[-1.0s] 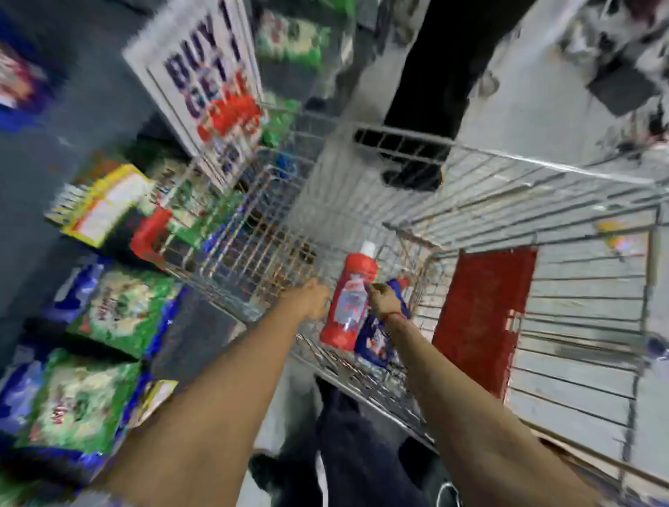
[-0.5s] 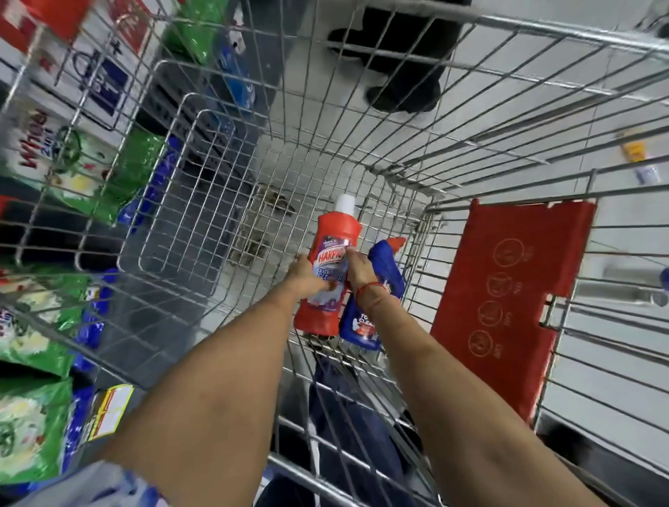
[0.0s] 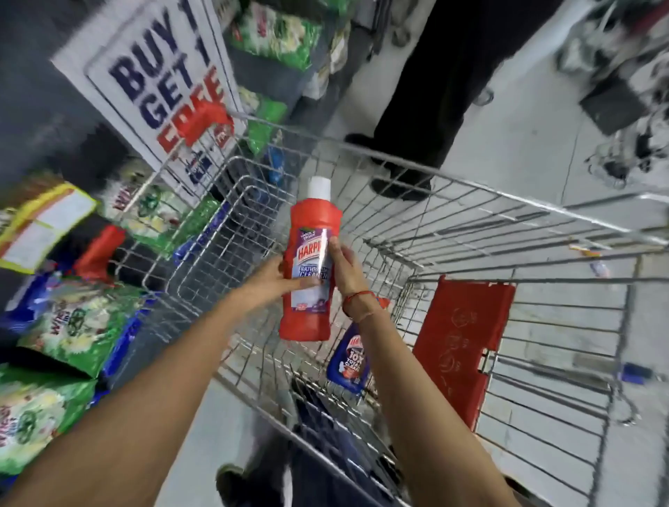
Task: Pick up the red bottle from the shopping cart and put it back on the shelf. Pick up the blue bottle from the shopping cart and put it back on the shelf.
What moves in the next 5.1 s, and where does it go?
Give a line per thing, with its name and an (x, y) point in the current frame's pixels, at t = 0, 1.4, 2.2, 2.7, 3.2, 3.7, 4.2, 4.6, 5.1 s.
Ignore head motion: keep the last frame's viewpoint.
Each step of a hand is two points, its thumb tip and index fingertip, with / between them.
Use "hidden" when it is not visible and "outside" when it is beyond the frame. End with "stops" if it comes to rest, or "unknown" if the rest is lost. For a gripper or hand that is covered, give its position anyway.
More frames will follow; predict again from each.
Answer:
blue Harpic bottle with orange cap: (353, 356) (353, 356) (353, 356) (352, 352) (360, 338) (363, 336) (321, 263) (121, 199) outside

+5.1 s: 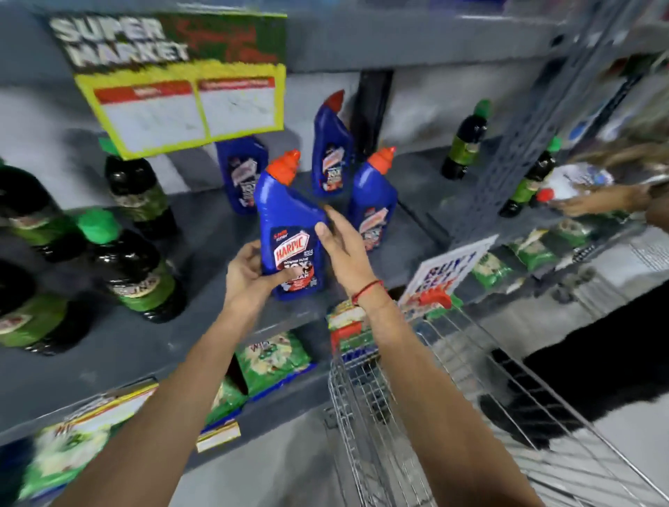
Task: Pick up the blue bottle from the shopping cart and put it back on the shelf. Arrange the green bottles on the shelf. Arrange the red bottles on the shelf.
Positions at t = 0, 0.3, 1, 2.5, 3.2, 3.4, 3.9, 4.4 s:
blue Harpic bottle with orange cap: (290, 232) (262, 232) (265, 234) (284, 236) stops
blue Harpic bottle with orange cap: (372, 203) (372, 203) (369, 207) (347, 213) hidden hidden hidden hidden
dark Sunny bottle with green cap: (28, 306) (28, 306) (28, 306) (14, 302) (8, 303) stops
left hand: (295, 278)/(278, 250) (272, 270)/(249, 246) (279, 288)/(264, 265) (71, 339)/(26, 322) outside outside outside outside
right hand: (320, 229)/(320, 211) (290, 231)/(291, 211) (331, 252)/(387, 221) (131, 321)/(168, 279) outside outside outside outside

